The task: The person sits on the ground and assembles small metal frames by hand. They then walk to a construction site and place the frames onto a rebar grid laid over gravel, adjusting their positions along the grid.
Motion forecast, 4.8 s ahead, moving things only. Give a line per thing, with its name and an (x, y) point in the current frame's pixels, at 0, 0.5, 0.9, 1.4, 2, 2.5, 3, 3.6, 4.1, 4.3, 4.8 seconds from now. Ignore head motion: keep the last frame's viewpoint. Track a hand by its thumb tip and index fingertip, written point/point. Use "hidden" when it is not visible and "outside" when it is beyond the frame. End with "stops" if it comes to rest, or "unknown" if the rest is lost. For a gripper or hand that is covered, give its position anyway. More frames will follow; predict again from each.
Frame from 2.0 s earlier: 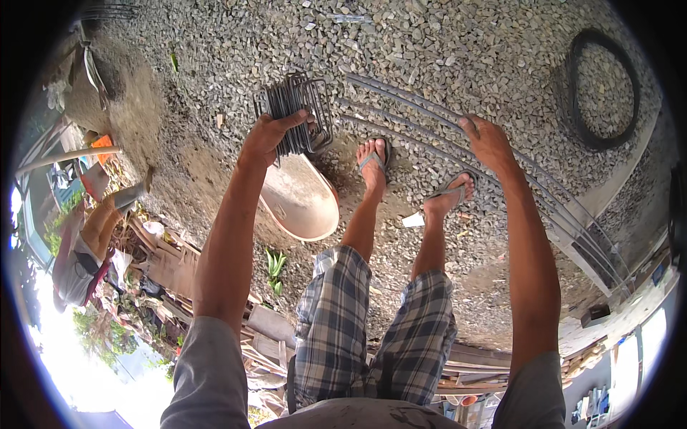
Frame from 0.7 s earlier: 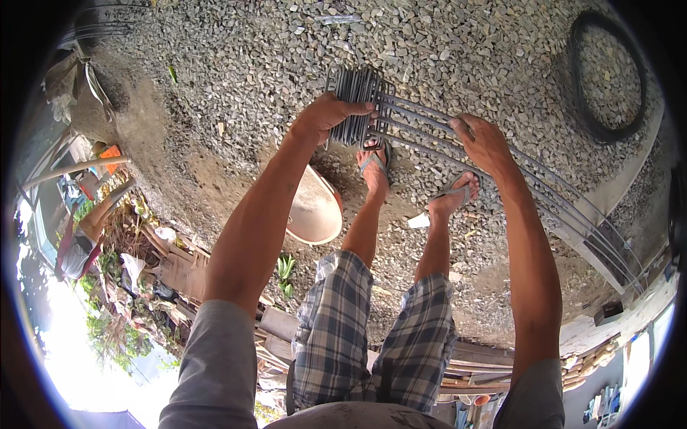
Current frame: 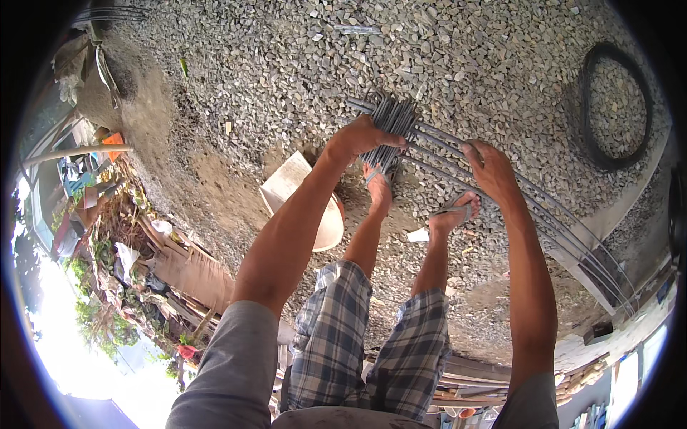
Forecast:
stack of rectangular steel stirrups: (389, 131) (409, 130) (451, 143) (434, 141) (456, 147) (470, 159) (485, 162) (500, 172) (535, 201) (551, 210) (568, 224)
bunch of long hooked rebar rods: (488, 180) (487, 177) (510, 192) stops
left hand: (399, 147)/(391, 141) (428, 148)/(404, 148) (457, 168)/(439, 166) (446, 151)/(442, 152) (464, 167)/(451, 163) (479, 171)/(470, 172) (484, 172)/(478, 173) (491, 175)/(487, 177) (524, 205)/(518, 202) (546, 211)/(537, 210) (562, 229)/(556, 219)
right hand: (465, 146)/(473, 143) (468, 143)/(472, 139) (485, 162)/(489, 154) (439, 163)/(451, 157) (453, 175)/(455, 174) (461, 186)/(465, 180) (481, 185)/(479, 177) (489, 192)/(489, 189) (531, 216)/(529, 211) (547, 221)/(543, 219) (563, 233)/(561, 228)

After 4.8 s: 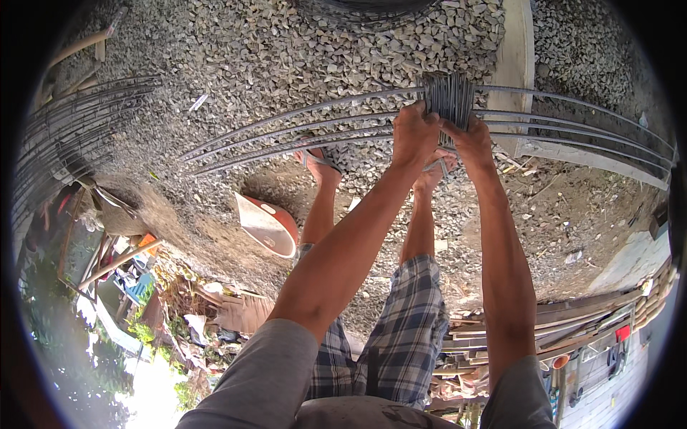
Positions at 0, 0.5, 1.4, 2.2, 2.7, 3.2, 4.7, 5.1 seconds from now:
stack of rectangular steel stirrups: (447, 103) (452, 106) (455, 106) (428, 101) (406, 104) (396, 99) (407, 108) (451, 108)
left hand: (434, 115)/(427, 110) (334, 121)/(328, 114) (319, 112)/(311, 104) (316, 109)/(310, 106) (318, 116)/(310, 114) (318, 116)/(310, 109) (391, 104)/(395, 115) (383, 94)/(386, 99)
right hand: (441, 119)/(443, 116) (446, 119)/(457, 121) (455, 123)/(475, 120) (414, 115)/(438, 115) (401, 109)/(420, 110) (390, 115)/(410, 106) (398, 118)/(401, 109) (435, 110)/(442, 103)

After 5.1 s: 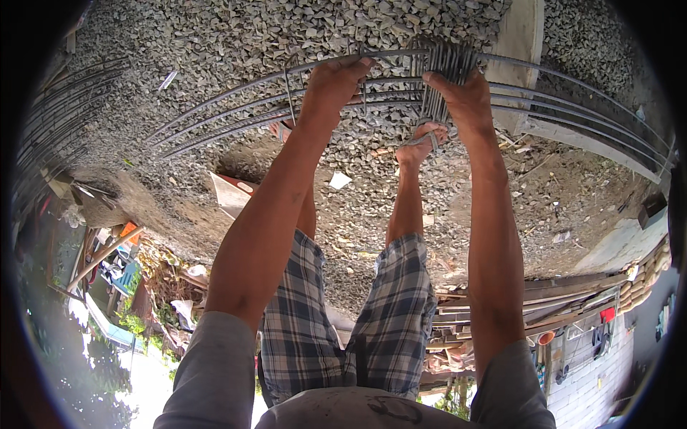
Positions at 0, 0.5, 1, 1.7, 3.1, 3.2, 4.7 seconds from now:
stack of rectangular steel stirrups: (445, 77) (497, 84) (475, 76) (495, 80) (568, 109) (567, 107) (560, 102)
bunch of long hooked rebar rods: (413, 86) (413, 86) (442, 87) (446, 83) (498, 94) (500, 94) (541, 101)
single rectangular steel stirrup: (363, 84) (384, 89) stops
left hand: (368, 59)/(370, 65) (375, 84)/(368, 95) (305, 95)/(314, 79) (298, 78)/(310, 62) (299, 91)/(313, 75) (298, 91)/(309, 76) (322, 84)/(335, 68)
right hand: (428, 78)/(435, 71) (486, 83)/(493, 76) (467, 76)/(472, 76) (490, 80)/(494, 78) (571, 108)/(571, 102) (565, 106)/(565, 100) (550, 95)/(554, 91)

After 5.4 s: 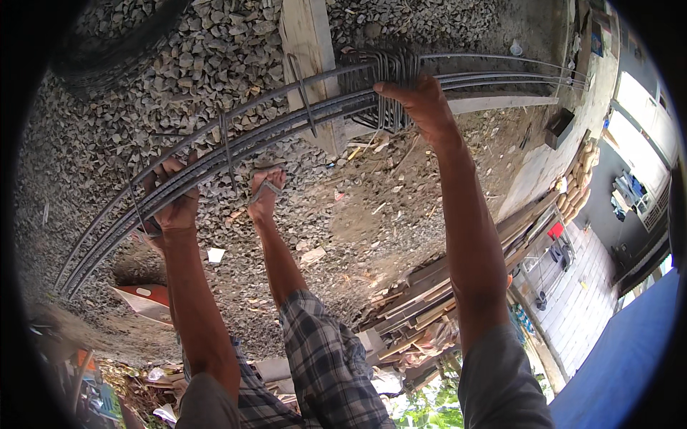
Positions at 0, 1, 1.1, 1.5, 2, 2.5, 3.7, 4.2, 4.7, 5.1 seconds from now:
stack of rectangular steel stirrups: (386, 88) (411, 78) (427, 82) (463, 81) (454, 79) (446, 75) (451, 79) (463, 96) stops
bunch of long hooked rebar rods: (327, 107) (330, 106) (333, 102) (359, 95) (359, 95) (314, 106) (375, 88) (413, 6) stops
left hand: (150, 169)/(157, 155) (154, 168)/(168, 149) (164, 174)/(179, 159) (157, 319)/(157, 309) (190, 323)/(191, 314) (173, 187)/(178, 177) (181, 202)/(186, 193) (242, 313)/(228, 309) (255, 334)/(234, 319) (283, 342)/(253, 319)
right hand: (377, 89)/(382, 82) (393, 78)/(397, 76) (403, 76)/(407, 76) (426, 65)/(435, 74) (425, 59)/(426, 57) (424, 67)/(424, 62) (422, 69)/(435, 63) (436, 151)/(452, 131) (424, 323)/(429, 311) (433, 309)/(431, 298)

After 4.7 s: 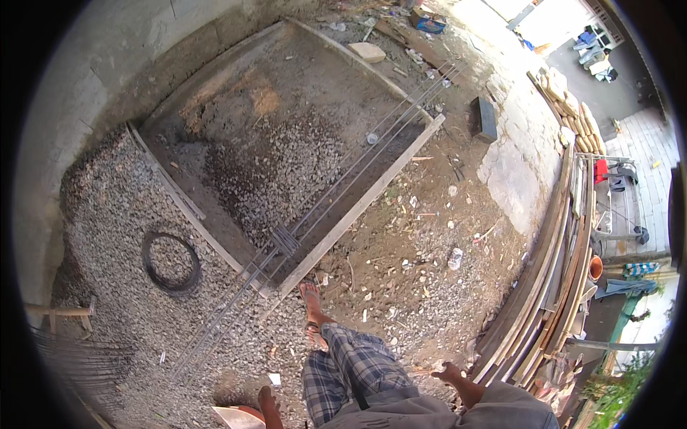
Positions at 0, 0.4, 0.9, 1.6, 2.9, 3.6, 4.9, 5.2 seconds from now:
bunch of long hooked rebar rods: (320, 206) (320, 206) (320, 206) (320, 206) (320, 206) (320, 206) (445, 75) (449, 75)
thick brown wooden plank: (413, 45) (413, 45) (413, 45) (413, 45) (413, 45) (413, 45) (434, 69) (436, 72)
left hand: (266, 388)/(262, 387) (253, 367)/(250, 366) (320, 295)/(310, 295) (384, 205)/(370, 209) (457, 122)/(446, 129) (454, 98)/(444, 110) (445, 66)/(431, 69) (447, 67)/(438, 70)
right hand: (427, 375)/(440, 364) (420, 359)/(428, 352) (480, 327)/(481, 327) (488, 327)/(485, 331) (547, 138)/(546, 138) (528, 135)/(529, 142) (461, 83)/(461, 83) (461, 83)/(461, 83)

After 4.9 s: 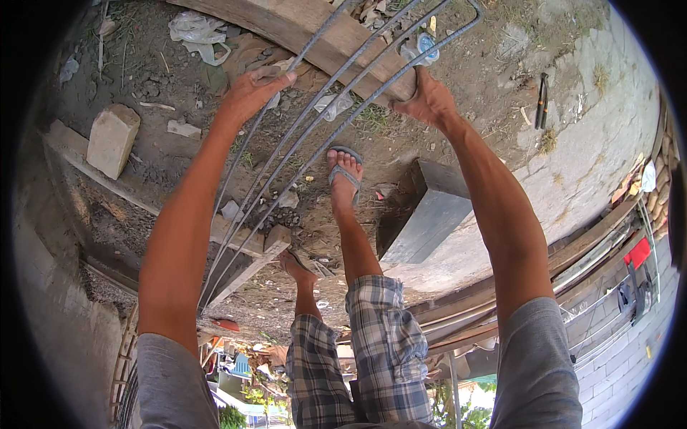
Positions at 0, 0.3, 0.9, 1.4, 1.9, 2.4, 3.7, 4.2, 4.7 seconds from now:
bunch of long hooked rebar rods: (281, 156) (295, 151) (293, 156) (302, 151) (296, 154) (300, 141) (304, 143) (301, 141) (273, 172)
thick brown wooden plank: (306, 27) (319, 31) (326, 44) (349, 56) (355, 47) (333, 53) (287, 39) (310, 35) (321, 44)
left hand: (296, 80)/(265, 75) (314, 73)/(289, 75) (292, 155)/(299, 136) (225, 171)/(223, 141) (223, 177)/(220, 147) (229, 171)/(228, 140) (223, 176)/(224, 148) (230, 170)/(235, 143) (310, 207)/(330, 203)
right hand: (393, 106)/(415, 75) (395, 107)/(415, 77) (381, 97)/(400, 54) (381, 95)/(404, 49) (395, 94)/(426, 62) (382, 103)/(411, 65) (382, 108)/(409, 72) (381, 99)/(411, 62) (386, 98)/(413, 61)

